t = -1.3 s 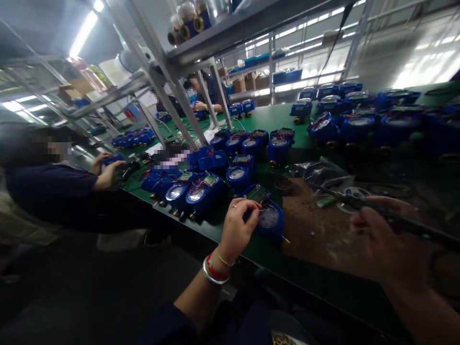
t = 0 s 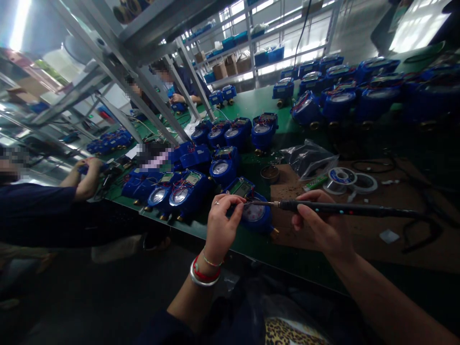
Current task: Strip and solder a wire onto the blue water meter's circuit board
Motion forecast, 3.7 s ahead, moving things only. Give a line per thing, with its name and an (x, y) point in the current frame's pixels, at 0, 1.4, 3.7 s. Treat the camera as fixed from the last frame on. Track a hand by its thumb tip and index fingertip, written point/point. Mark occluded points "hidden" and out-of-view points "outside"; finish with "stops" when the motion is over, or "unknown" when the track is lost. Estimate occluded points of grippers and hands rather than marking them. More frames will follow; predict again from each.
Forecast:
black soldering iron: (329, 208) (341, 207) (416, 189)
left hand: (242, 204)/(244, 206) (242, 203)/(244, 206) (216, 226)/(216, 217)
right hand: (297, 206)/(299, 201) (309, 202)/(309, 196) (385, 178)/(391, 172)

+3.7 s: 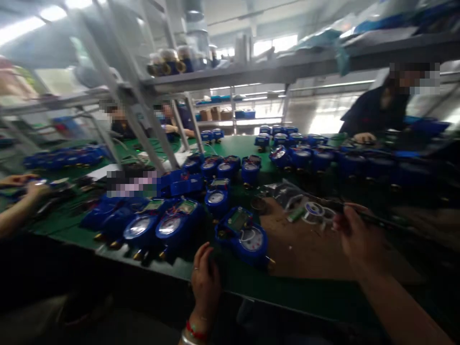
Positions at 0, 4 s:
right hand: (348, 210)/(349, 207) (301, 223)/(298, 210)

